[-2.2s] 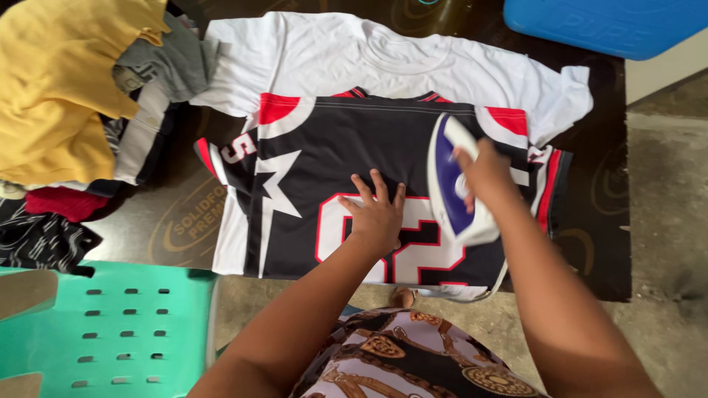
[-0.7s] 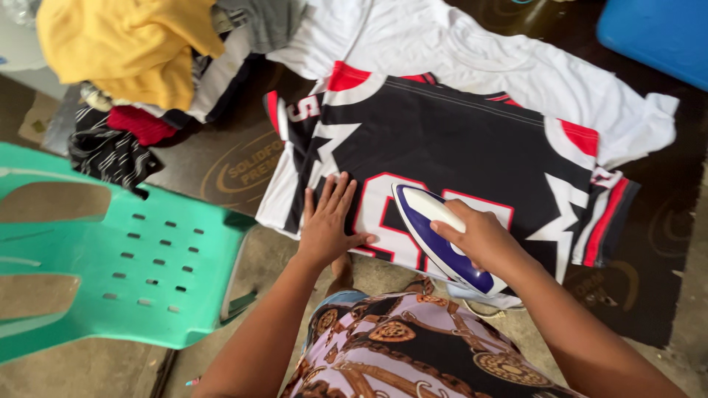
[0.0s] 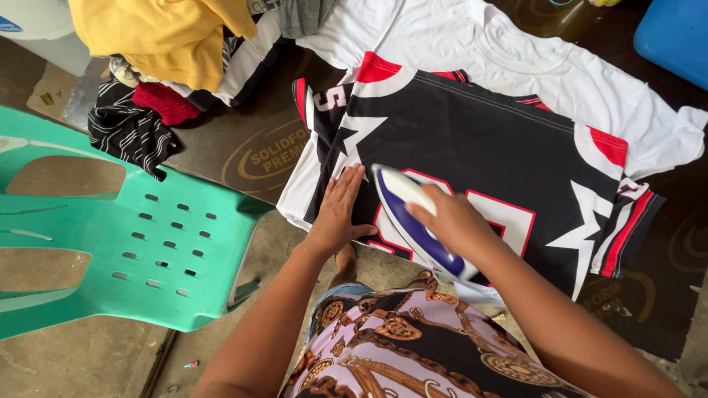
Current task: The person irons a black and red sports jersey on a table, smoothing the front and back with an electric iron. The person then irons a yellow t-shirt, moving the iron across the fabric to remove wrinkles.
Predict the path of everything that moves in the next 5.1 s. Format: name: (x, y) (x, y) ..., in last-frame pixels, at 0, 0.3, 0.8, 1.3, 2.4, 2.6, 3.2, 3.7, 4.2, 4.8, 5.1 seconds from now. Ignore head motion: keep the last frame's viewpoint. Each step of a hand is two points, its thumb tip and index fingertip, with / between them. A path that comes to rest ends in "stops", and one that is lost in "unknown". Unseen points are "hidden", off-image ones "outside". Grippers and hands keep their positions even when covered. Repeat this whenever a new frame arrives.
white and purple electric iron: (421, 221) (419, 216) (489, 207) (544, 207) (474, 188) (457, 162) (424, 154) (437, 151) (499, 182) (555, 195) (550, 210)
left hand: (375, 235)/(362, 167) (376, 235)/(362, 168) (447, 235)/(445, 167) (473, 251)/(492, 182) (395, 183)/(384, 140) (385, 178)/(374, 139) (390, 173)/(384, 138) (383, 170)/(379, 138) (401, 175)/(401, 138) (462, 215)/(471, 138) (464, 215)/(473, 138)
right hand: (408, 208)/(421, 195) (405, 200)/(420, 182) (482, 181)/(495, 179) (546, 173)/(556, 183) (461, 163)/(473, 164) (447, 133)/(459, 140) (415, 125)/(431, 129) (431, 117)/(444, 127) (499, 151)/(509, 161) (560, 161)/(576, 164) (549, 181)/(563, 187)

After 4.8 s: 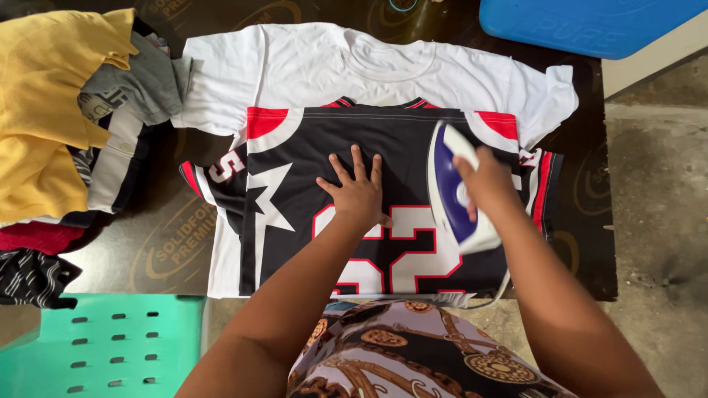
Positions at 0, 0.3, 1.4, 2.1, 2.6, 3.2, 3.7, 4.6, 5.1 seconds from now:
white and purple electric iron: (462, 189) (462, 204) (464, 173) (400, 178) (374, 209) (347, 243) (364, 253) (389, 215) (376, 214)
left hand: (390, 230)/(376, 156) (392, 230)/(378, 155) (393, 229)/(378, 156) (326, 225)/(315, 195) (306, 228)/(298, 200) (276, 230)/(284, 204) (269, 232)/(270, 198) (350, 202)/(338, 173) (316, 200)/(293, 171)
right hand: (454, 159)/(472, 155) (451, 179)/(468, 179) (454, 144)/(469, 144) (385, 156)/(399, 154) (358, 193)/(371, 186) (331, 242)/(336, 215) (351, 258)/(357, 238) (374, 201)/(388, 190) (360, 202)/(373, 191)

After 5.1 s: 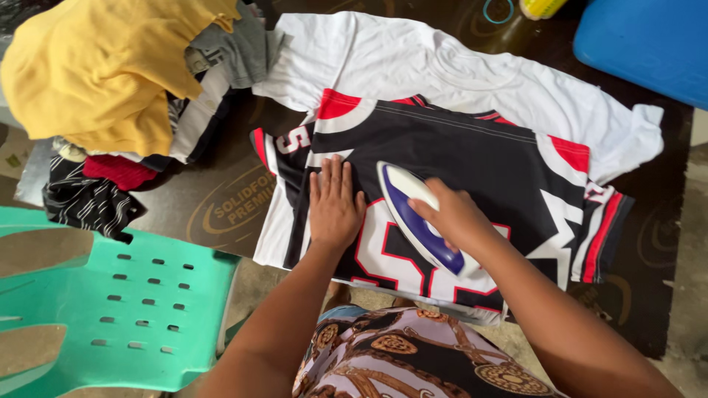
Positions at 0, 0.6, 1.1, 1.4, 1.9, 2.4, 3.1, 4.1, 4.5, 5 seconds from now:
white and purple electric iron: (424, 218) (383, 188) (452, 227) (495, 210) (514, 237) (507, 252) (490, 249) (402, 244) (405, 227) (455, 219)
left hand: (361, 194)/(345, 162) (356, 193)/(340, 162) (359, 195)/(344, 163) (420, 211)/(411, 174) (460, 221)/(463, 183) (460, 222)/(464, 185) (388, 217)/(381, 182) (334, 214)/(329, 181) (332, 212)/(325, 182) (417, 197)/(413, 168)
right hand: (410, 203)/(424, 194) (368, 166)/(385, 160) (447, 203)/(456, 203) (494, 181)/(504, 189) (512, 211)/(524, 212) (503, 230)/(517, 227) (481, 233)/(488, 222) (385, 243)/(395, 224) (391, 214)/(404, 199) (447, 198)/(461, 189)

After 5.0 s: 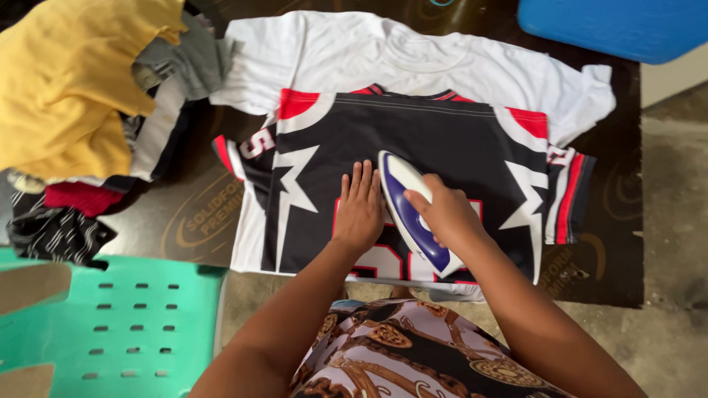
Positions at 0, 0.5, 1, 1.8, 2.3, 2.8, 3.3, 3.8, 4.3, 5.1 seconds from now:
white and purple electric iron: (418, 214) (473, 185) (454, 185) (401, 178) (387, 172) (361, 191) (348, 221) (383, 243) (414, 232) (470, 219)
left hand: (383, 196)/(375, 167) (419, 203)/(414, 169) (417, 202)/(407, 164) (360, 191)/(340, 157) (349, 194)/(334, 162) (310, 215)/(297, 186) (304, 219)/(294, 187) (302, 217)/(292, 189) (336, 209)/(320, 180) (415, 214)/(411, 179)
right hand: (407, 195)/(422, 184) (464, 158)/(478, 161) (444, 160)/(458, 165) (388, 160)/(402, 151) (369, 152)/(384, 147) (341, 171)/(357, 164) (330, 210)/(345, 198) (367, 234)/(381, 214) (402, 216)/(414, 207) (461, 195)/(476, 195)

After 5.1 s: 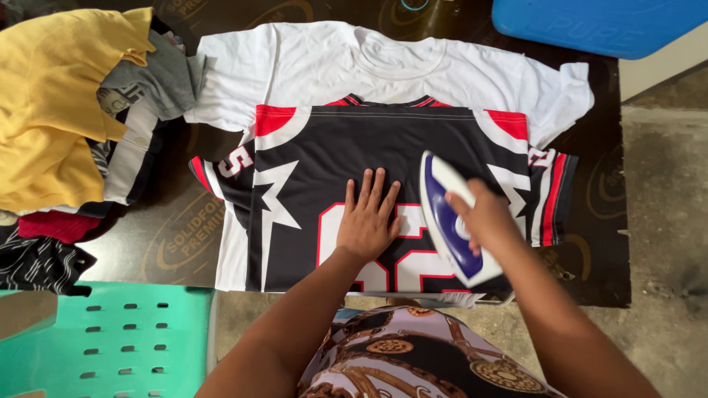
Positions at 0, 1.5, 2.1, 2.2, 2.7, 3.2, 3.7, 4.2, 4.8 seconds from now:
white and purple electric iron: (457, 220) (321, 176) (382, 223) (418, 240) (593, 257) (614, 269) (550, 248) (577, 241) (577, 241)
black and red sports jersey: (387, 199) (387, 199) (387, 199) (387, 199) (391, 205) (370, 211) (354, 217) (388, 210) (384, 176)
left hand: (402, 217)/(396, 182) (301, 202)/(278, 172) (361, 223)/(344, 185) (380, 226)/(367, 189) (508, 256)/(518, 225) (513, 208)/(507, 199) (457, 210)/(451, 207) (311, 223)/(300, 214) (289, 176)/(292, 167)
right hand: (446, 197)/(462, 195) (312, 155)/(330, 146) (374, 207)/(390, 197) (404, 220)/(419, 210) (589, 230)/(591, 234) (607, 241)/(611, 239) (539, 218)/(569, 194) (460, 249)/(466, 213) (504, 160)/(505, 137)

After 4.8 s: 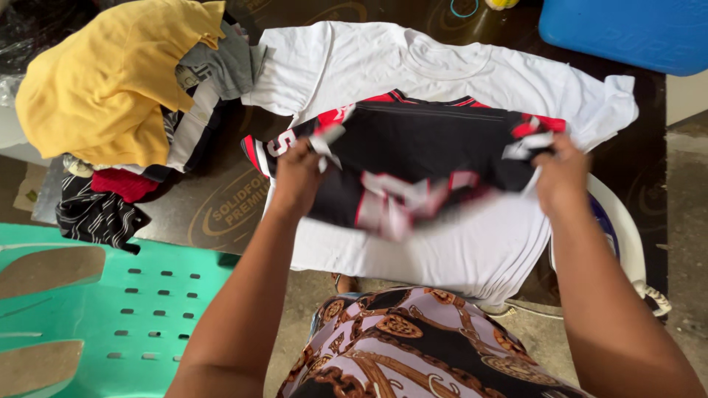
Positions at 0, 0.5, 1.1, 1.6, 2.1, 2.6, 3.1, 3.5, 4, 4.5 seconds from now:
black and red sports jersey: (415, 160) (405, 158) (410, 160) (404, 162) (408, 178) (409, 178) (406, 185) (411, 182) (410, 186) (418, 140)
left hand: (322, 151)/(327, 143) (290, 204)/(305, 203) (339, 223)/(350, 215) (382, 211)/(402, 173) (405, 244)/(404, 215) (418, 257)/(408, 258) (309, 172)/(290, 160) (294, 155)/(292, 156) (302, 204)/(305, 214) (299, 97)/(323, 97)
right hand: (534, 158)/(537, 136) (542, 184)/(548, 171) (516, 185)/(530, 157) (528, 186)/(526, 178) (490, 215)/(486, 183) (484, 258)/(489, 259) (505, 217)/(524, 213) (549, 179)/(550, 177) (518, 224)/(509, 220) (557, 133)/(548, 119)

